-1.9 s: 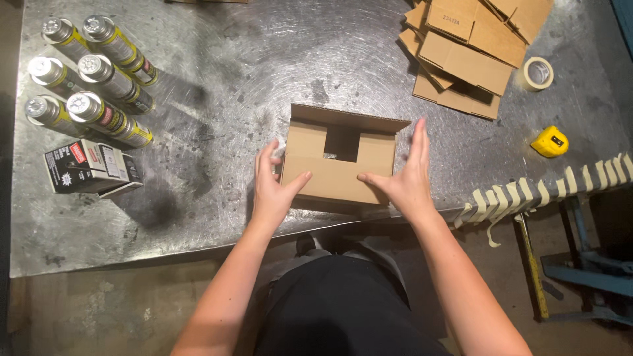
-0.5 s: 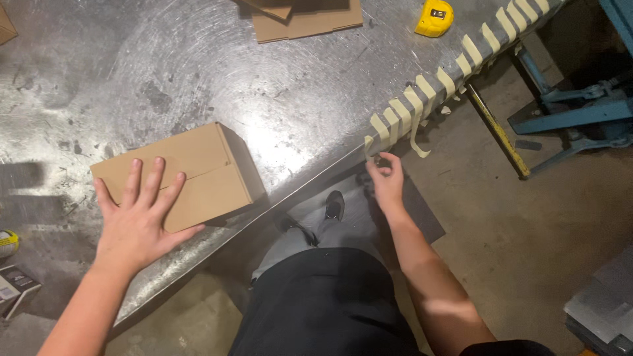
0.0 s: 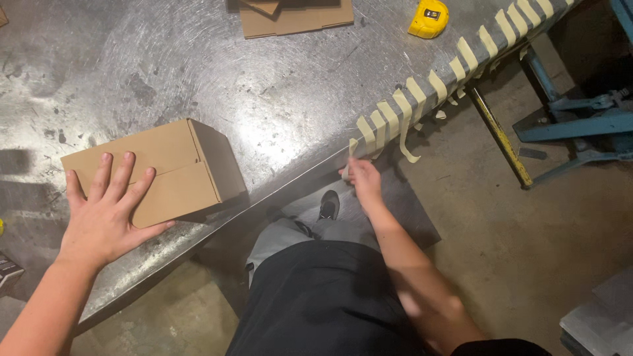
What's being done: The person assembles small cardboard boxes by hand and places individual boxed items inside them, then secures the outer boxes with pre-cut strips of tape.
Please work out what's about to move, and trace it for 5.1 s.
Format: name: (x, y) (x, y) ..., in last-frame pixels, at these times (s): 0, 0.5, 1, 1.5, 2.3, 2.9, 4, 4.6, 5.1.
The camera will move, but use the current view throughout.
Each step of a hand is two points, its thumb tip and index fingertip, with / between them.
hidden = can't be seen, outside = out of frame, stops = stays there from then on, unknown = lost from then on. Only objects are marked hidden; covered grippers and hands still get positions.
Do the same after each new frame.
rectangular brown cardboard box: (148, 176) (148, 175) (140, 178) (131, 176) (131, 179) (130, 179) (145, 175) stops
masking tape strip: (351, 154) (357, 155) (120, 211) (106, 204) (142, 175) (158, 176) (109, 185) (108, 186) (118, 184)
left hand: (168, 232)/(153, 169) (167, 229)/(152, 166) (173, 212)/(160, 163) (121, 189)/(133, 184) (98, 187)/(112, 195) (95, 188)/(112, 197) (73, 195)/(75, 184) (71, 192)/(71, 188) (81, 189)/(90, 187)
right hand: (350, 160)/(349, 163) (355, 165)/(356, 173) (150, 194)/(141, 186) (120, 211)/(116, 194) (221, 153)/(223, 148) (235, 150)/(242, 146) (144, 207)/(137, 151) (144, 204)/(132, 158) (146, 203)/(134, 158)

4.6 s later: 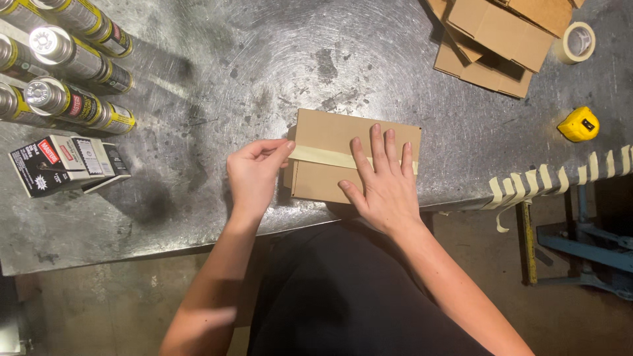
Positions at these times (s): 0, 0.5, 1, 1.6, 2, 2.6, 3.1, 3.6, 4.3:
left hand: (293, 145)/(286, 140) (290, 143)/(286, 143) (290, 145)/(285, 144) (294, 143)/(291, 145) (297, 147)/(294, 148) (282, 143)/(278, 146) (283, 148)/(280, 150) (284, 160)/(284, 155) (300, 155)/(285, 134)
right hand: (340, 183)/(352, 139) (340, 183)/(351, 139) (363, 166)/(375, 140) (353, 172)/(382, 146) (360, 173)/(383, 148) (355, 174)/(374, 141) (360, 169)/(376, 138) (367, 166)/(380, 138) (388, 158)/(400, 134)

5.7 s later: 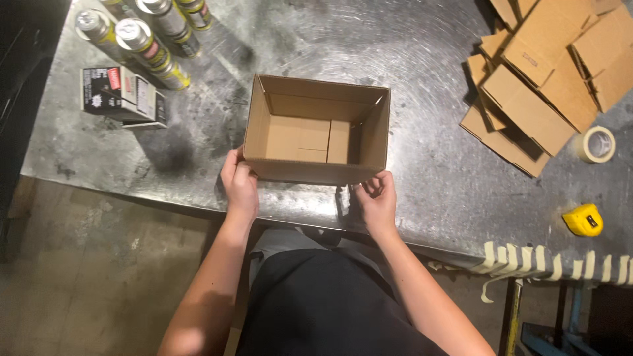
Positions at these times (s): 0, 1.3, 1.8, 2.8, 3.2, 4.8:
rectangular brown cardboard box: (316, 131) (319, 148) (308, 150) (319, 105) (364, 63) outside
black grit cloth box: (114, 91) (281, 140) (290, 148) (308, 113) (354, 77) outside
left hand: (252, 161)/(254, 151) (262, 164)/(288, 119) (291, 153)/(290, 134) (273, 141)/(259, 110) (304, 119)/(301, 92) unknown
right hand: (357, 188)/(369, 177) (348, 148)/(367, 135) (363, 152)/(363, 151) (303, 163)/(318, 144) (343, 112)/(367, 108) (560, 115)/(574, 114)

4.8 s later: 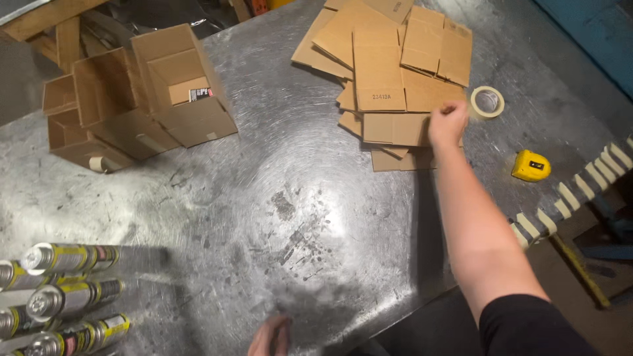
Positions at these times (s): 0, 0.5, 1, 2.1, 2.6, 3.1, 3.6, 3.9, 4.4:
small square cardboard box: (436, 45) (439, 49) (394, 146) outside outside outside outside outside outside
right hand: (438, 111)/(446, 104) (449, 73)/(466, 75) (418, 184)/(432, 169) outside/(237, 344) outside outside outside outside outside

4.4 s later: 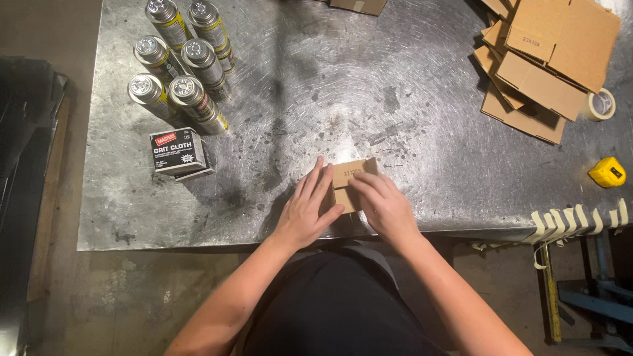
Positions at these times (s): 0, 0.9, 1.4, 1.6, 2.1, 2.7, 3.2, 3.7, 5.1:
small square cardboard box: (351, 186) (343, 188) (423, 202) (449, 212) (460, 218) (450, 214) (457, 213) (464, 213) (434, 177)
masking tape strip: (538, 225) (538, 225) (538, 225) (538, 225) (532, 240) (547, 256) (544, 258) (520, 254) (551, 260)
masking tape strip: (550, 223) (550, 223) (550, 223) (550, 223) (550, 223) (545, 252) (546, 259) (527, 256) (559, 255)
left hand: (345, 209)/(332, 167) (355, 216)/(360, 185) (450, 229)/(457, 199) (479, 239)/(490, 210) (492, 247)/(507, 220) (482, 242)/(494, 214) (488, 242)/(499, 212) (494, 242)/(505, 213) (528, 248)/(528, 236)
right hand: (358, 194)/(352, 178) (372, 218)/(373, 191) (513, 260)/(521, 260) (507, 253)/(515, 251) (507, 251)/(511, 251) (522, 278)/(512, 275) (521, 294)/(509, 296) (511, 298)/(504, 303) (552, 307)/(552, 288)

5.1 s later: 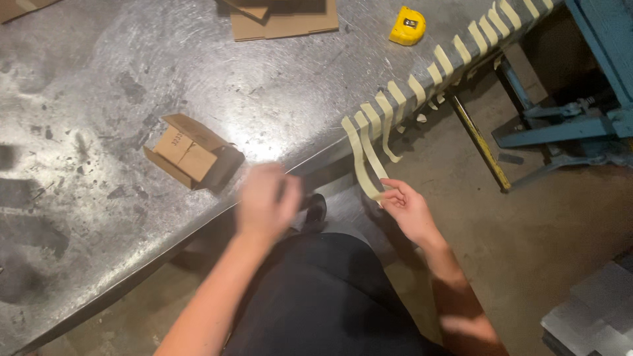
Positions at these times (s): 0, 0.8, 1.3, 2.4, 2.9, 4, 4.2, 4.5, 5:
masking tape strip: (359, 163) (358, 159) (348, 135) (353, 160) (340, 152) (349, 168) (354, 174) (379, 174) (292, 198)
masking tape strip: (370, 151) (366, 150) (361, 130) (374, 160) (380, 158) (372, 153) (360, 123) stops
left hand: (297, 178)/(286, 167) (367, 187)/(349, 177) (351, 177)/(333, 169) (359, 185)/(355, 182) (336, 175)/(341, 179) (355, 199)/(353, 202) (365, 198)/(364, 204) (393, 180)/(390, 184) (297, 240)/(308, 238)
right hand: (384, 206)/(383, 185) (386, 204)/(393, 189) (373, 200)/(374, 189) (363, 193)/(356, 191) (375, 199)/(371, 200) (361, 211)/(369, 199) (373, 216)/(381, 206) (389, 140)/(363, 151) (292, 110)/(282, 119)

